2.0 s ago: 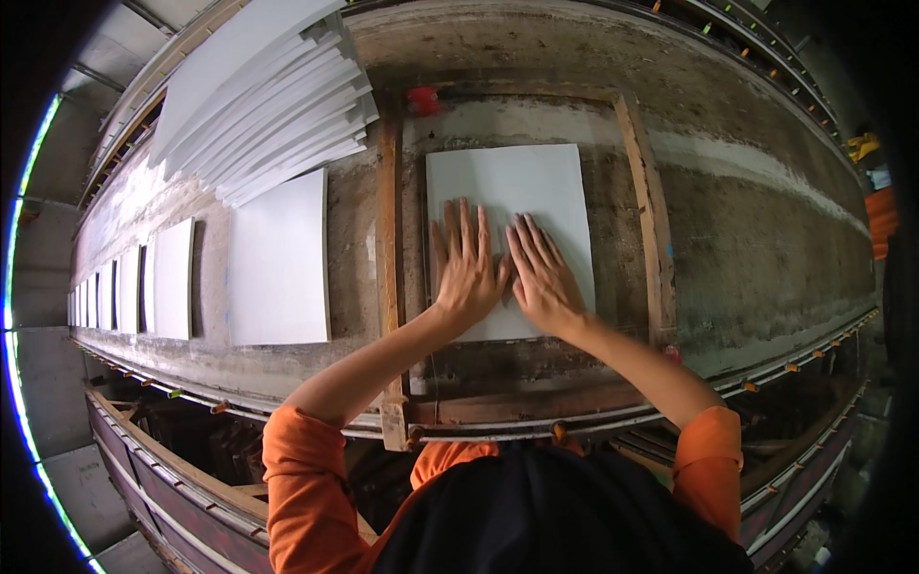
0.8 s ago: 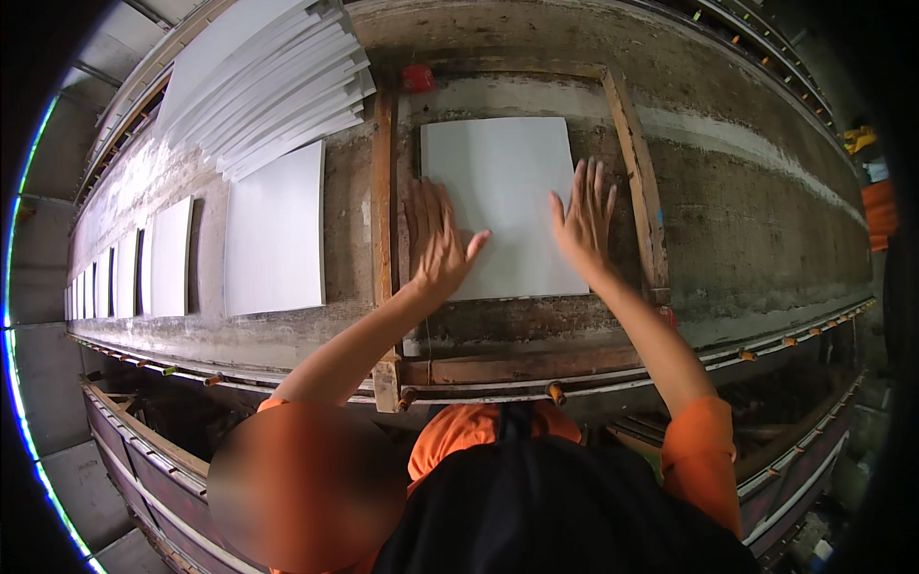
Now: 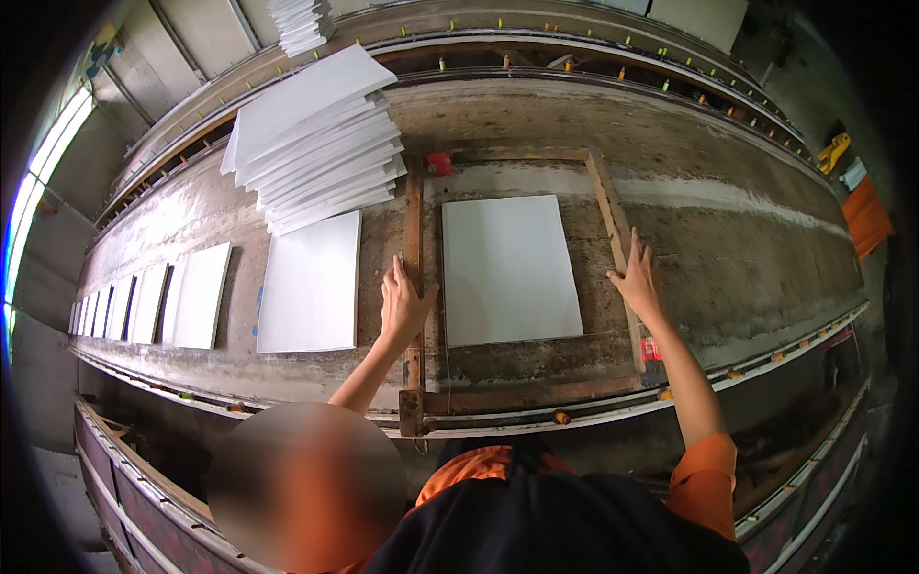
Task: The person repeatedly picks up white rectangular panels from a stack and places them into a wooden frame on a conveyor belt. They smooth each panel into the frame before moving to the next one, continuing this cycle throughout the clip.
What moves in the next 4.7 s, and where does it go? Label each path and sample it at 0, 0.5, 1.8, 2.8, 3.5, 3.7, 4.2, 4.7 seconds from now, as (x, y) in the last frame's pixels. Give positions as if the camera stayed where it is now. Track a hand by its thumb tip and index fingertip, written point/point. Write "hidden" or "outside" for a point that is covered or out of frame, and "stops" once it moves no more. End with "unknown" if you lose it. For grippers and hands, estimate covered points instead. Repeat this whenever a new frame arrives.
rectangular wooden frame: (520, 280) (550, 236) (668, 261) (683, 265) stops
white rectangular panel: (306, 100) (306, 100) (306, 100) (306, 100) (306, 92) (332, 60) (658, 146) (695, 226)
left hand: (430, 286)/(394, 255) (439, 238)/(418, 221) (603, 262)/(584, 236) (406, 225)/(366, 197) (250, 146)/(248, 151) (242, 131)/(239, 137) (589, 165)/(563, 132) (652, 256)/(647, 244)
right hand: (617, 271)/(635, 228) (649, 224)/(668, 179) (724, 258)/(731, 232) (587, 189)/(577, 155) (396, 67)/(412, 50) (468, 53)/(483, 26) (727, 143)/(719, 129) (737, 215)/(731, 202)

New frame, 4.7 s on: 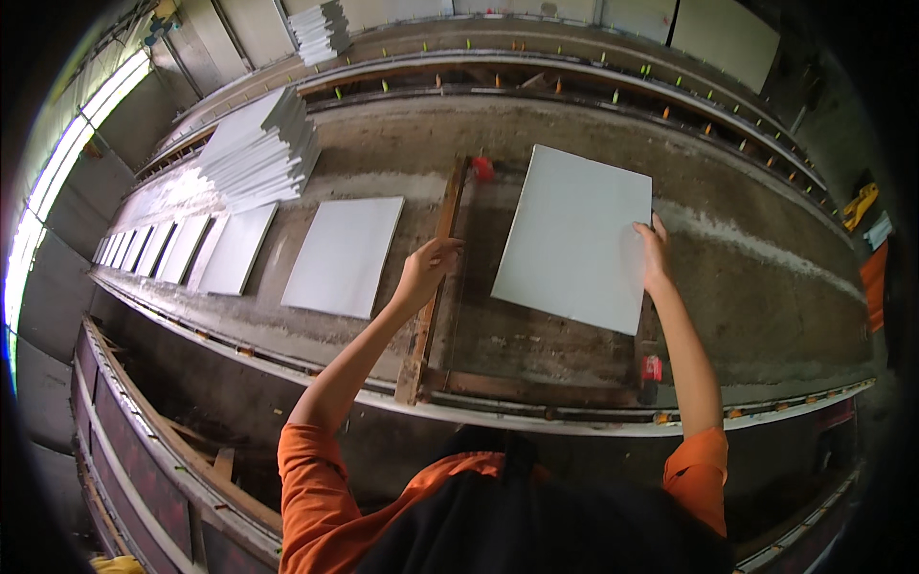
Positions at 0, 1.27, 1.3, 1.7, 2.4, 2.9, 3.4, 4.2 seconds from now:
white rectangular panel: (577, 237) (532, 272) stops
left hand: (457, 253)/(461, 242) (480, 282)/(472, 266) (479, 282)/(471, 266) (479, 285)/(474, 267) (466, 295)/(467, 274) (515, 309)/(500, 266) (526, 250)/(513, 215) (508, 275)/(503, 236)
right hand: (636, 224)/(643, 213) (582, 249)/(596, 239) (581, 249)/(595, 239) (580, 249)/(595, 237) (575, 257)/(592, 245) (527, 298)/(537, 270) (533, 241)/(541, 213) (573, 255)/(597, 236)

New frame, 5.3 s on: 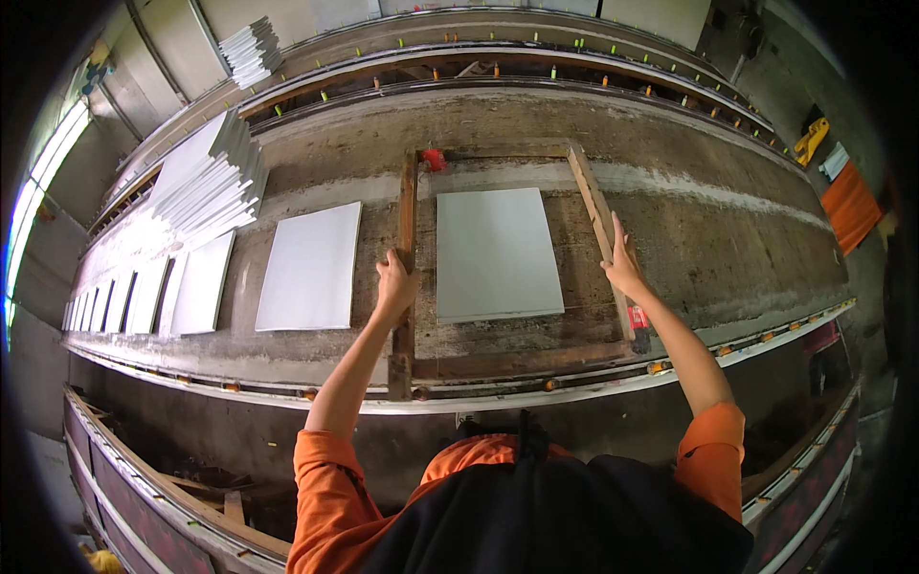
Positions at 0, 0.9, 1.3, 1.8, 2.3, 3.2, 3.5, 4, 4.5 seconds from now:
rectangular wooden frame: (505, 258) (651, 244) (657, 245) (664, 247) (572, 211) stops
left hand: (415, 271)/(392, 248) (573, 255)/(545, 222) (574, 261)/(551, 229) (576, 262)/(564, 229) (613, 287)/(594, 262) (359, 514)/(351, 507) (260, 495)/(256, 488) (120, 334)/(121, 323) (160, 201)/(163, 195)
right hand: (600, 262)/(614, 212) (706, 252)/(712, 217) (700, 252)/(712, 219) (708, 257)/(710, 228) (718, 259)/(726, 233) (366, 446)/(362, 452) (274, 448)/(269, 453) (193, 293)/(193, 294) (227, 151)/(236, 132)

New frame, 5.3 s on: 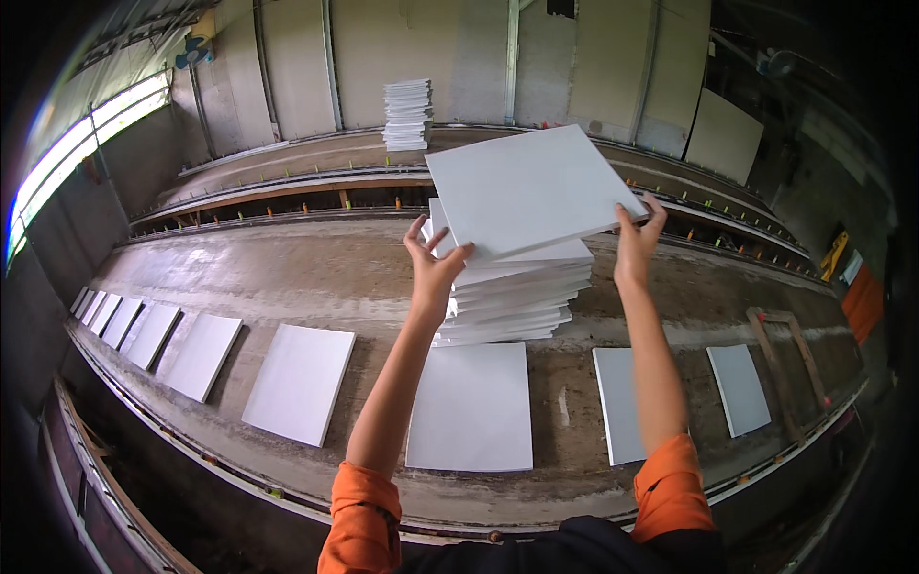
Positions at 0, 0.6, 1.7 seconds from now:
white rectangular panel: (531, 191) (767, 377) (808, 379)
left hand: (465, 245)/(426, 223) (718, 349)/(710, 344) (784, 413)/(781, 393)
right hand: (618, 209)/(641, 197) (816, 375)/(824, 366) (816, 392)/(818, 377)

